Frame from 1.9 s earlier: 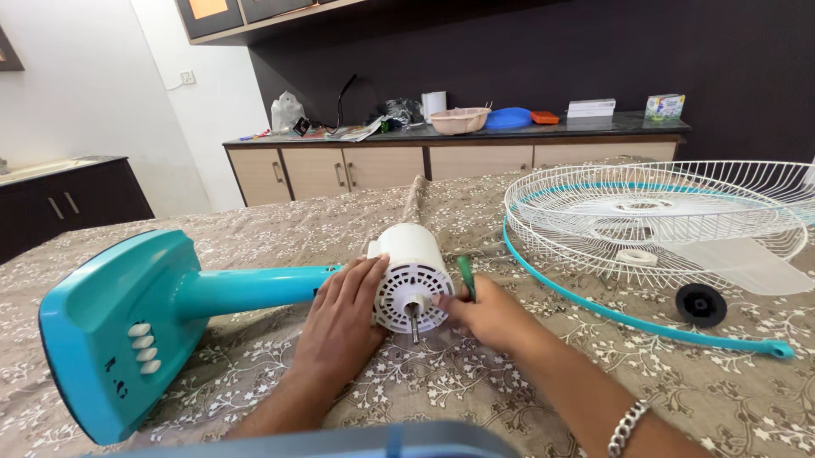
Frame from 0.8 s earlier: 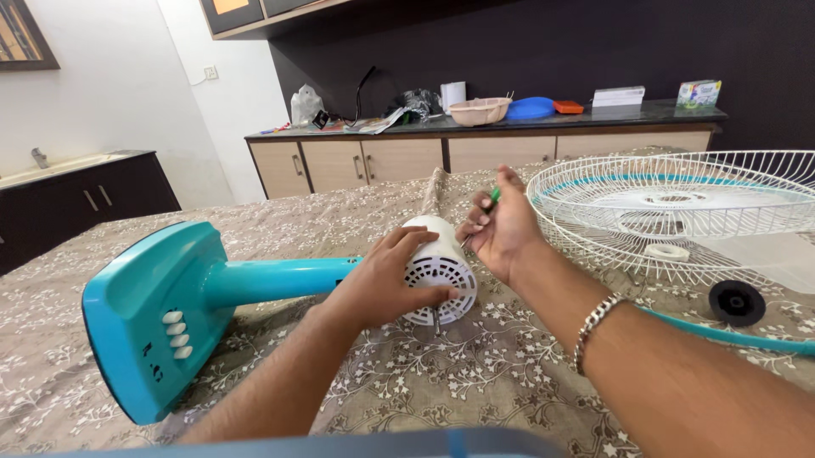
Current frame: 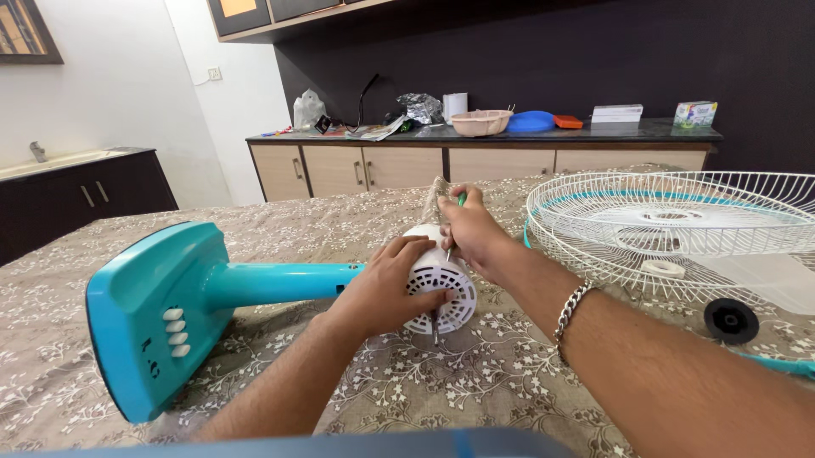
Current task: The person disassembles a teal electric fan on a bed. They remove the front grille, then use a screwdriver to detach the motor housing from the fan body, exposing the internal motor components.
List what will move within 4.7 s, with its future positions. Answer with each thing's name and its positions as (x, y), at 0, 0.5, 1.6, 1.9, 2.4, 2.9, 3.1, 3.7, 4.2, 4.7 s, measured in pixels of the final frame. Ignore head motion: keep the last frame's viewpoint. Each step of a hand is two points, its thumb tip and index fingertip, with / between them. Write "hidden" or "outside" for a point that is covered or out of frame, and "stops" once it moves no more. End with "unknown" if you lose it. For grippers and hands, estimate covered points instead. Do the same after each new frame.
teal fan base and stand: (204, 294) (204, 294) (204, 294) (204, 294) (204, 294) (197, 289) (197, 290) (198, 289) (206, 281) (211, 273)
green-handled screwdriver: (455, 223) (456, 224) (544, 245) (502, 282) (485, 297) (476, 254) (472, 247) (483, 274) (478, 288) (467, 294)
round white vented motor cover: (437, 300) (436, 296) (439, 305) (432, 306) (432, 304) (423, 263) (422, 258) (420, 267) (424, 285) (421, 298)
white cylindrical motor housing: (428, 244) (428, 244) (428, 244) (428, 244) (428, 244) (421, 226) (421, 219) (418, 227) (421, 237) (422, 242)
left hand: (445, 300)/(429, 242) (437, 289)/(423, 239) (428, 305)/(426, 275) (420, 290)/(399, 281) (408, 289)/(393, 274) (371, 282)/(363, 289) (361, 269)/(385, 271) (363, 273)/(373, 265) (365, 276)/(381, 267) (385, 284)/(359, 278)
right hand: (443, 201)/(449, 198) (442, 199)/(449, 195) (557, 194)/(544, 227) (455, 299)/(479, 300) (454, 302)/(466, 306) (447, 252)/(444, 261) (444, 243)/(446, 255) (445, 274)/(452, 257) (451, 297)/(446, 283) (437, 311)/(444, 285)

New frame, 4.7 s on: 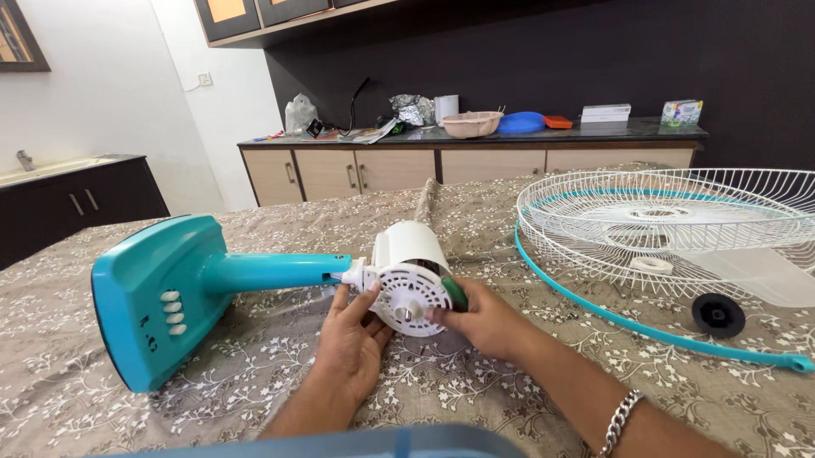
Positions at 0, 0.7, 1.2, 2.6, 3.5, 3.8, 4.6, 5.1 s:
green-handled screwdriver: (456, 296) (517, 261) (546, 269) (490, 282) (561, 285) (556, 285) (632, 172) (597, 178)
round white vented motor cover: (410, 302) (462, 237) (506, 258) (477, 357) (487, 357) (485, 332) (588, 171) (603, 229)
left hand: (373, 288)/(348, 283) (369, 297)/(355, 281) (431, 367)/(399, 367) (400, 290)/(385, 281) (489, 358)/(485, 332) (477, 336)/(474, 311) (319, 276)/(290, 288) (303, 262)/(317, 289)
right hand: (426, 314)/(433, 288) (489, 241)/(486, 252) (525, 258)/(519, 260) (456, 289)/(463, 295) (551, 305)/(562, 301) (527, 293)/(543, 311) (602, 185)/(615, 173) (587, 195)/(592, 199)

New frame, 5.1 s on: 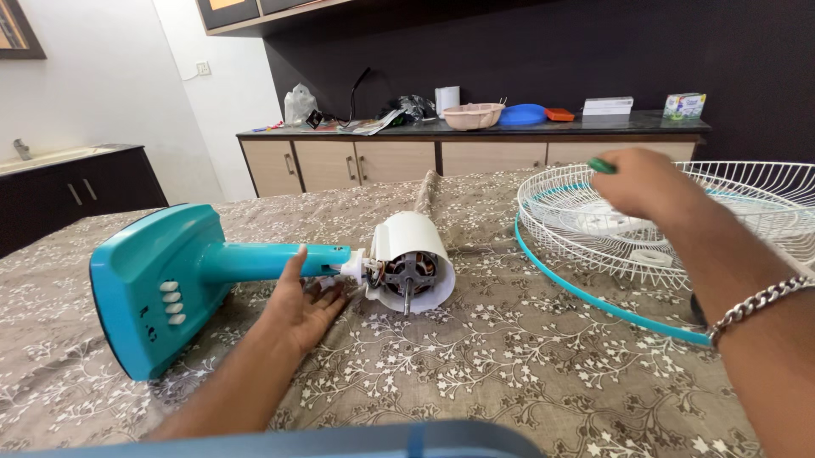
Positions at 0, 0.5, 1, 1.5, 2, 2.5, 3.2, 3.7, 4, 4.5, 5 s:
teal fan base and stand: (199, 270) (187, 267) (186, 254) (230, 216) (203, 218) (222, 215) (194, 233) (162, 242) (147, 249) (200, 228) (178, 228)
green-handled screwdriver: (604, 167) (587, 196) (562, 239) (524, 307) stops
white cylindrical motor housing: (411, 247) (410, 247) (415, 273) (401, 321) (381, 280) (354, 310) (372, 324) (433, 288) (496, 222) (483, 232) (544, 154)
metal fan motor with shaft: (409, 272) (409, 272) (405, 299) (357, 318) (320, 280) (284, 340) (303, 350) (329, 311) (337, 324) (330, 356) (353, 325)
left hand: (304, 250)/(317, 277) (286, 242)/(320, 257) (279, 244)/(308, 263) (261, 218)/(310, 225) (218, 210)/(278, 202) (222, 219)/(284, 220) (239, 222)/(273, 237) (188, 205)/(227, 214) (201, 225)/(238, 235) (265, 227)/(270, 253) (255, 210)/(280, 227)
right hand: (592, 184)/(598, 188) (506, 286)/(498, 282) (461, 235)/(473, 249) (457, 246)/(426, 255) (424, 284)/(397, 270) (413, 356)/(406, 223) (435, 362)/(407, 252) (477, 324)/(459, 224) (508, 273)/(541, 184) (487, 252)/(542, 206) (556, 160)/(618, 144)

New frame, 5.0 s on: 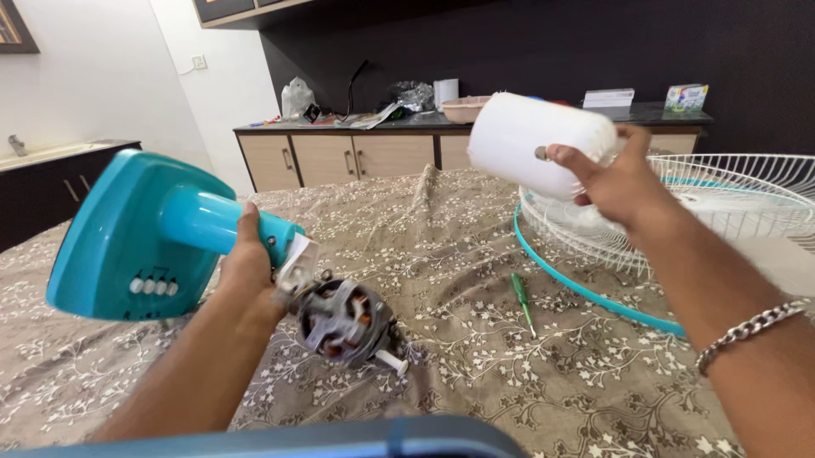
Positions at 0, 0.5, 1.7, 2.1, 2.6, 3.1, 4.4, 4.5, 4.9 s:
teal fan base and stand: (166, 226) (165, 233) (151, 238) (164, 236) (201, 233) (227, 236) (178, 251) (176, 251) (163, 255)
white cylindrical motor housing: (541, 146) (683, 152) (608, 168) stops
metal fan motor with shaft: (346, 323) (363, 298) (361, 298) (375, 270) (422, 292) (410, 301) (414, 283) (415, 283) (411, 290)
left hand: (247, 207)/(273, 225) (248, 200)/(270, 226) (231, 205)/(262, 219) (238, 196)/(271, 203) (317, 214)/(321, 238) (321, 237)/(321, 256) (275, 225)/(301, 243) (284, 230)/(301, 246) (229, 251)/(301, 252)
right hand: (553, 152)/(615, 136) (664, 171)/(770, 95) (345, 362)/(383, 257) (384, 310)/(379, 231) (432, 325)/(428, 258) (437, 342)/(411, 269) (439, 316)/(421, 250) (440, 319)/(422, 252) (483, 281)/(500, 250)

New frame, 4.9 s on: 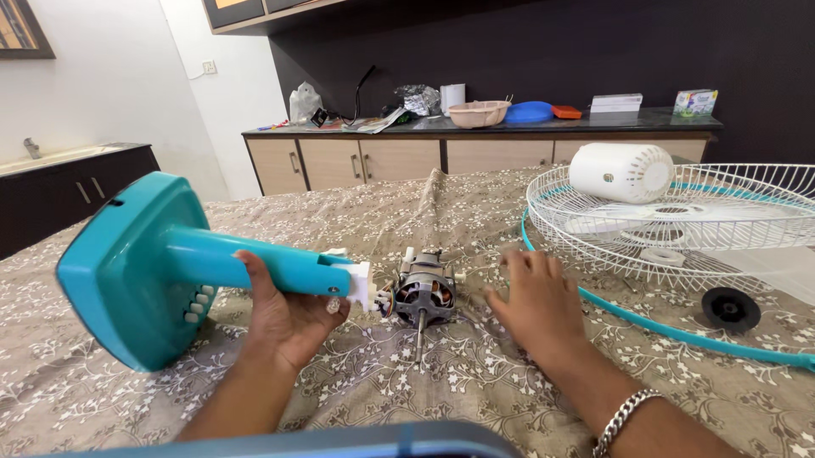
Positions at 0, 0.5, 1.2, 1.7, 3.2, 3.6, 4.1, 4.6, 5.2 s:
teal fan base and stand: (176, 263) (158, 274) (210, 290) (200, 284) (198, 274) stops
green-handled screwdriver: hidden hidden (399, 265) (329, 267) (314, 298) (321, 284) (334, 280) (337, 288) (324, 296)
left hand: (239, 259)/(308, 261) (255, 255)/(264, 275) (277, 292)/(289, 282) (297, 284)/(304, 288) (288, 286)/(315, 284) (290, 286)/(316, 277) (289, 285)/(316, 276) (288, 286)/(314, 276) (286, 286)/(310, 285)
right hand: (488, 291)/(504, 261) (488, 274)/(494, 276) (382, 261)/(385, 258) (332, 252)/(337, 245) (325, 324)/(325, 291) (310, 293)/(334, 269) (334, 263)/(342, 254) (335, 283)/(345, 272) (320, 288)/(308, 254)

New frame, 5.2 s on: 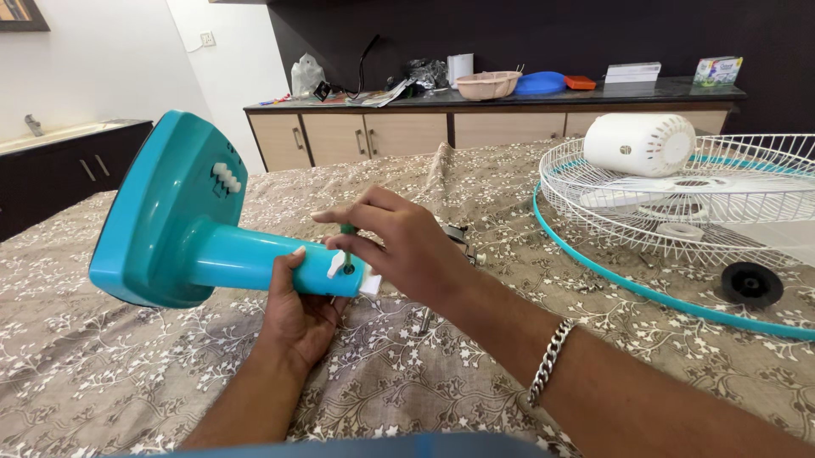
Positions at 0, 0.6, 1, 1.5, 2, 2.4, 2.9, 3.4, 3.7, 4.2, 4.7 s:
teal fan base and stand: (201, 239) (202, 239) (199, 240) (196, 240) (188, 251) (194, 244) (200, 245) (216, 227) (226, 218) (249, 240) (249, 242)
green-handled screwdriver: (348, 237) (345, 247) (343, 250) (341, 244) (338, 238) (336, 233) (343, 242) (359, 223) (373, 203) (396, 211) (375, 224)
metal fan motor with shaft: (455, 243) (455, 243) (455, 243) (455, 243) (455, 243) (455, 243) (455, 243) (455, 243) (467, 244) (490, 255) (496, 254)
left hand: (296, 251)/(320, 250) (296, 251)/(319, 249) (296, 251)/(317, 249) (301, 244)/(327, 245) (301, 253)/(326, 245) (301, 255)/(324, 242) (301, 250)/(328, 245) (307, 232)/(330, 240) (325, 216)/(343, 218) (343, 235)/(368, 232) (337, 244)/(365, 238)
right hand: (331, 250)/(318, 215) (325, 265)/(310, 239) (331, 269)/(308, 238) (336, 229)/(337, 235) (333, 204)/(373, 254) (309, 240)/(315, 227) (335, 257)/(316, 218) (337, 229)/(336, 210) (369, 203)/(354, 179) (387, 212)/(372, 178) (371, 236)/(355, 201)

